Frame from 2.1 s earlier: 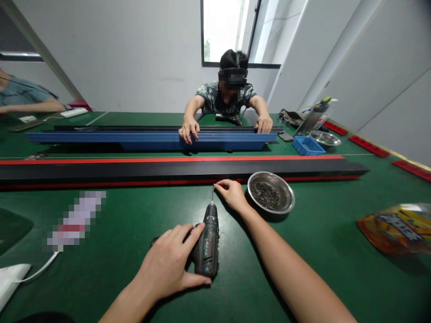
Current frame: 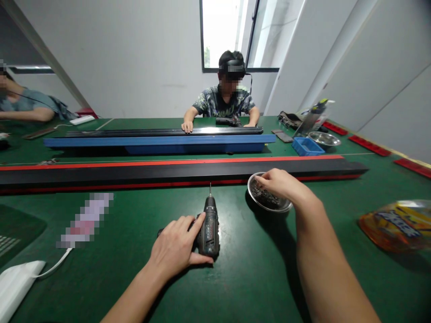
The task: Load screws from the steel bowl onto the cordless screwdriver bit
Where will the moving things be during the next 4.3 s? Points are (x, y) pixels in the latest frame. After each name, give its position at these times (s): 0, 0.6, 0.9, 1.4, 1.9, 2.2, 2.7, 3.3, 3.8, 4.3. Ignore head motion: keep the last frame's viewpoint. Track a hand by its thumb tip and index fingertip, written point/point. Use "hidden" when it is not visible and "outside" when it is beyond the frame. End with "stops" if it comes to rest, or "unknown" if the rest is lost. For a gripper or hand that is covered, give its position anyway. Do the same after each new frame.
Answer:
black cordless screwdriver: (209, 229) (209, 234) (209, 235) (210, 239) (210, 240) (211, 240) (211, 240) (210, 231) stops
small dark screw: hidden hidden hidden (221, 177) (215, 188) (214, 188) (213, 187) hidden hidden hidden
left hand: (210, 261)/(203, 215) (209, 265)/(204, 219) (207, 269)/(204, 220) (207, 275)/(205, 224) (207, 277)/(206, 224) (208, 275)/(206, 223) (208, 276)/(206, 224) (210, 263)/(205, 217) stops
right hand: (256, 179)/(262, 190) (263, 199)/(267, 199) (267, 190)/(265, 191) (223, 176)/(220, 176) (216, 186)/(214, 188) (216, 186)/(213, 187) (215, 186)/(212, 187) (217, 186)/(214, 189) (216, 187)/(214, 192) (240, 179)/(249, 192)

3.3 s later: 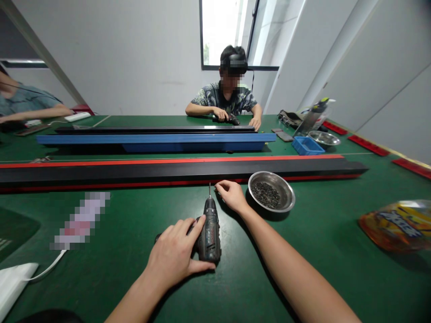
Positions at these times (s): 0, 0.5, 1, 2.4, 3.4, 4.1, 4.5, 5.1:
black cordless screwdriver: (210, 232) (210, 228) (210, 230) (210, 240) (211, 246) stops
left hand: (210, 265)/(204, 218) (210, 263)/(204, 215) (209, 261)/(204, 216) (208, 278)/(205, 224) (208, 282)/(207, 227) stops
right hand: (217, 186)/(214, 188) (216, 187)/(213, 191) (241, 178)/(249, 192) (258, 180)/(258, 183) (217, 186)/(217, 187) (218, 181)/(217, 190) (218, 182)/(217, 190) (217, 184)/(215, 189)

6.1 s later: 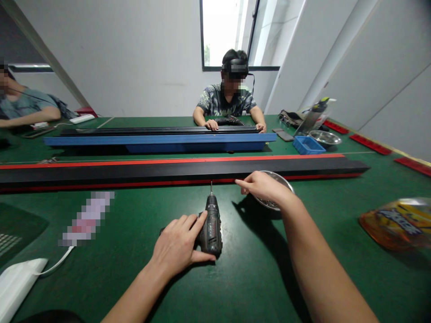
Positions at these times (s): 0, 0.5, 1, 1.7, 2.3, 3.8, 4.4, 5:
black cordless screwdriver: (212, 226) (210, 227) (211, 233) (212, 239) stops
left hand: (213, 258)/(206, 213) (210, 256)/(204, 213) (210, 265)/(205, 218) (211, 275)/(208, 222) stops
right hand: (234, 183)/(243, 195) (262, 180)/(267, 189) (264, 195)/(264, 197) (219, 184)/(215, 184) (219, 187)/(215, 187) (218, 189)/(214, 186) stops

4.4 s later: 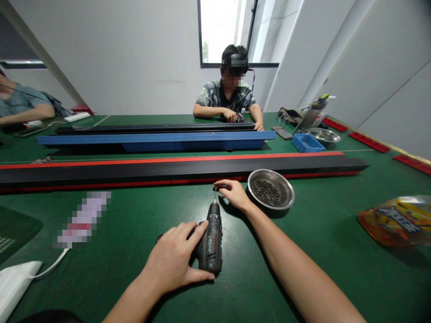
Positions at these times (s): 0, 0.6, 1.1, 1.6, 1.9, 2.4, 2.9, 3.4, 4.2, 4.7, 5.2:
black cordless screwdriver: (211, 240) (211, 241) (212, 241) (212, 240) (212, 236) (212, 233) (211, 228) (211, 228) (210, 226) (210, 227) (209, 233)
left hand: (210, 277)/(208, 223) (209, 277)/(208, 223) (209, 279)/(207, 224) (209, 277)/(208, 224) (212, 270)/(207, 221) (211, 268)/(207, 219) (212, 258)/(207, 214) (210, 258)/(205, 214) (211, 258)/(203, 214) (209, 258)/(203, 214) (208, 265)/(203, 218)
right hand: (221, 191)/(213, 186) (220, 190)/(213, 186) (220, 189)/(213, 186) (220, 189)/(213, 186) (221, 188)/(214, 184) (218, 189)/(212, 182) (219, 188)/(214, 182) (217, 188)/(212, 184) (252, 175)/(257, 184) (259, 178)/(268, 190) (260, 198)/(261, 197)

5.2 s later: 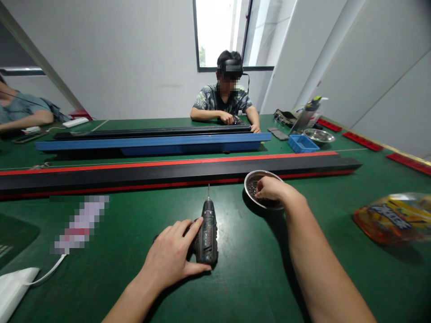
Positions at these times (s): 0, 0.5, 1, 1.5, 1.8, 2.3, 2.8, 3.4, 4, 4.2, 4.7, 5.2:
black cordless screwdriver: (207, 234) (208, 236) (209, 241) (211, 246) stops
small dark screw: hidden hidden (232, 177) (217, 186) stops
left hand: (207, 267)/(202, 220) (207, 269)/(202, 221) (207, 276)/(205, 224) (208, 283)/(207, 228) stops
right hand: (258, 199)/(258, 198) (261, 190)/(260, 193) (233, 177)/(233, 181) (217, 183)/(216, 186) (216, 186)/(215, 187) (217, 187)/(216, 190) (218, 184)/(217, 192) stops

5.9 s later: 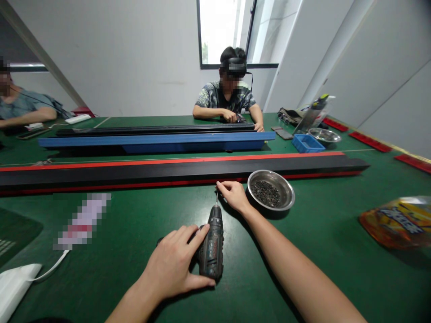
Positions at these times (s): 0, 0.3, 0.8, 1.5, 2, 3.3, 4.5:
black cordless screwdriver: (212, 245) (212, 245) (212, 238) (210, 228) (210, 231) (209, 238) (213, 246)
small dark screw: hidden hidden hidden hidden hidden (261, 188) (217, 189)
left hand: (210, 284)/(209, 227) (210, 284)/(208, 227) (211, 271)/(206, 222) (213, 260)/(205, 215) (209, 261)/(204, 217) (208, 274)/(204, 223) (209, 286)/(208, 229)
right hand: (218, 183)/(217, 192) (218, 184)/(216, 191) (220, 184)/(217, 186) (221, 179)/(226, 192) (258, 180)/(260, 184) (263, 188)/(264, 189) (218, 186)/(216, 187)

